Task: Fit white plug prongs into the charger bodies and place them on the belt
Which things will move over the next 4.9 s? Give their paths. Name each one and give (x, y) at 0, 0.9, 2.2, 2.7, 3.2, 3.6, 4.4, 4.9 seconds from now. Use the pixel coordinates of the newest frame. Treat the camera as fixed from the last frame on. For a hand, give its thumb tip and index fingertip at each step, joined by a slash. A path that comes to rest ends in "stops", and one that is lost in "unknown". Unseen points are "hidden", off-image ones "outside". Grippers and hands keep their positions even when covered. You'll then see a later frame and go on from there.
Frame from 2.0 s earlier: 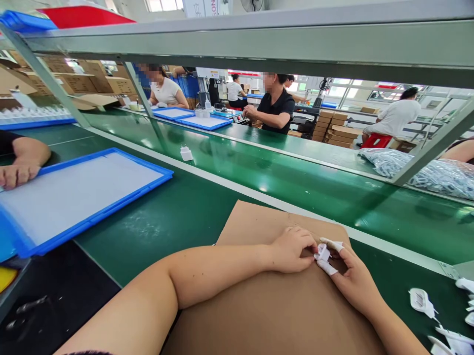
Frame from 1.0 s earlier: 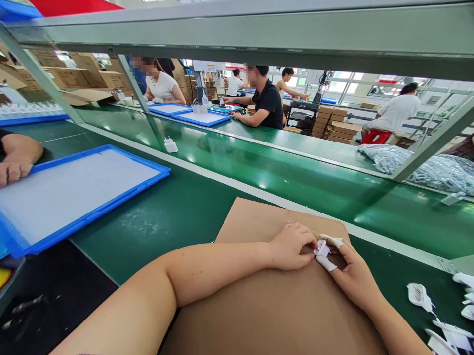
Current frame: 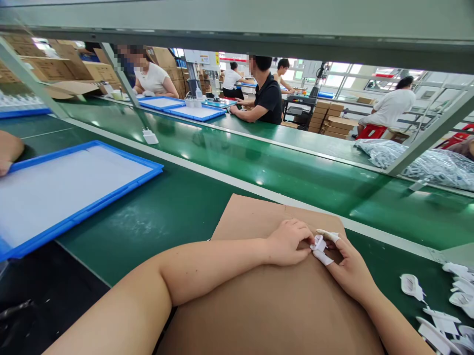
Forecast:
white plug prong cap: (319, 244) (320, 247) (321, 247) (321, 248) (330, 238) (331, 239) (324, 251) (331, 244)
white charger body: hidden hidden outside outside outside outside (394, 220) (381, 247)
left hand: (310, 251)/(313, 246) (309, 251)/(313, 250) (310, 251)/(313, 251) (309, 251)/(314, 250) (310, 252)/(315, 243) (310, 225)/(312, 220) (369, 220)/(371, 205) (321, 227)/(322, 208)
right hand: (317, 249)/(316, 231) (316, 255)/(316, 235) (316, 257)/(316, 239) (316, 256)/(316, 237) (327, 247)/(325, 227) (326, 244)/(334, 230) (324, 253)/(325, 242) (332, 247)/(330, 231)

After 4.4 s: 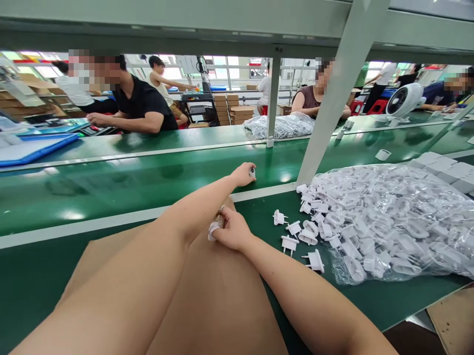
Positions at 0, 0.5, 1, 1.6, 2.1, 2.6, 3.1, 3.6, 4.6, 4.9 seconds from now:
white plug prong cap: (213, 230) (210, 222) (193, 232) (178, 232) (179, 240) (172, 248) (170, 250) (170, 248) (177, 247) (177, 247)
white charger body: (253, 174) (171, 214) (110, 276) (137, 263) (132, 267) (135, 267) (132, 269) (135, 267) (131, 271) (132, 270)
left hand: (256, 180)/(255, 168) (202, 212)/(204, 193) (189, 258)/(193, 238) (186, 256)/(188, 247) (186, 256)/(189, 250) stops
right hand: (213, 232)/(212, 222) (206, 225)/(209, 211) (190, 231)/(201, 214) (184, 236)/(191, 225) (183, 245)/(183, 228) (180, 246)/(173, 238) (180, 246)/(171, 241) (182, 244)/(171, 239) (190, 242)/(180, 241) (189, 242)/(182, 243)

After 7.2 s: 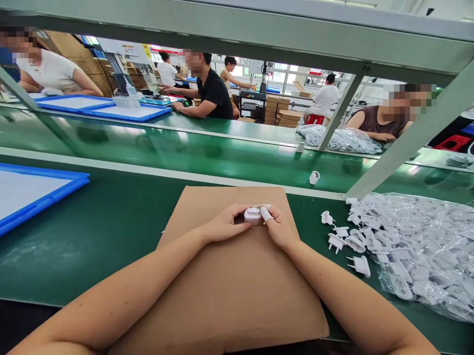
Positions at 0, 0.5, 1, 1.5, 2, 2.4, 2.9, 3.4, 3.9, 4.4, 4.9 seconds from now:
white plug prong cap: (253, 212) (251, 211) (255, 213) (242, 168) (194, 157) (147, 146) stops
white charger body: (253, 218) (251, 217) (255, 220) (241, 173) (194, 161) (151, 150) stops
white plug prong cap: (327, 218) (327, 218) (327, 218) (303, 208) (278, 199) (285, 202) (281, 198) (263, 201) (249, 210) stops
white charger body: (315, 177) (315, 177) (315, 177) (315, 177) (315, 177) (282, 168) (268, 201) (253, 215) (245, 214) stops
left hand: (253, 225)/(258, 211) (253, 224)/(258, 214) (253, 226)/(255, 214) (240, 178)/(238, 173) (245, 167)/(233, 152) (273, 173)/(267, 169) (264, 208)/(263, 191) (261, 228)/(257, 221) stops
right hand: (261, 209)/(253, 211) (260, 213)/(252, 211) (283, 215)/(285, 198) (299, 211)/(292, 198) (284, 207)/(282, 201) (282, 209)/(279, 201) (279, 194)/(278, 197) (265, 205)/(267, 201) (264, 217)/(255, 215) (266, 217)/(259, 218) (268, 220)/(261, 218)

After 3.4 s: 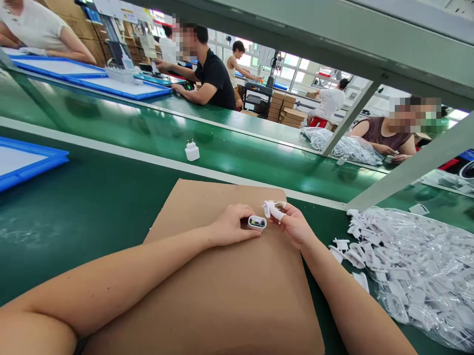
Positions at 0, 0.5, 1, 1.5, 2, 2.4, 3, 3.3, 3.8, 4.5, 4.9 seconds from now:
white plug prong cap: (268, 208) (247, 214) (246, 216) (249, 217) (250, 218) (255, 208) (246, 158) (243, 154) (216, 144) stops
white charger body: (257, 223) (248, 220) (246, 221) (248, 222) (248, 222) (255, 214) (246, 164) (245, 158) (217, 150) stops
left hand: (260, 233)/(256, 225) (260, 230)/(257, 226) (260, 231)/(258, 226) (259, 231)/(257, 227) (259, 230)/(257, 226) (260, 220)/(256, 215) (246, 171)/(238, 163) (249, 160)/(237, 144) (261, 184)/(261, 181) (259, 180)/(260, 181) (259, 181)/(260, 182)
right hand: (268, 210)/(269, 206) (265, 222)/(256, 219) (267, 223)/(259, 223) (269, 226)/(261, 223) (270, 224)/(262, 224) (267, 207)/(265, 196) (259, 217)/(256, 207) (259, 218)/(255, 207) (258, 220)/(254, 210) (258, 220)/(252, 215) (258, 220)/(252, 216)

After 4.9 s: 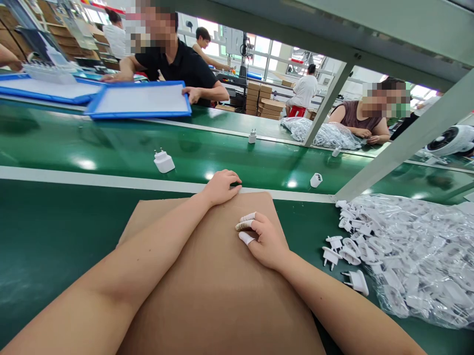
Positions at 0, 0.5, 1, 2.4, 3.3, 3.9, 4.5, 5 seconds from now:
white charger body: (316, 180) (316, 180) (316, 180) (316, 180) (316, 180) (226, 168) (253, 208) (298, 297)
left hand: (240, 186)/(242, 186) (240, 186)/(241, 187) (240, 186)/(241, 186) (240, 186)/(241, 186) (240, 186)/(241, 185) (240, 183)/(239, 176) (241, 191)/(249, 175) (257, 238)/(253, 214)
right hand: (243, 234)/(235, 231) (243, 235)/(235, 232) (243, 235)/(235, 233) (243, 236)/(235, 233) (243, 235)/(235, 232) (243, 235)/(235, 233) (273, 238)/(263, 230) (329, 239)/(324, 223)

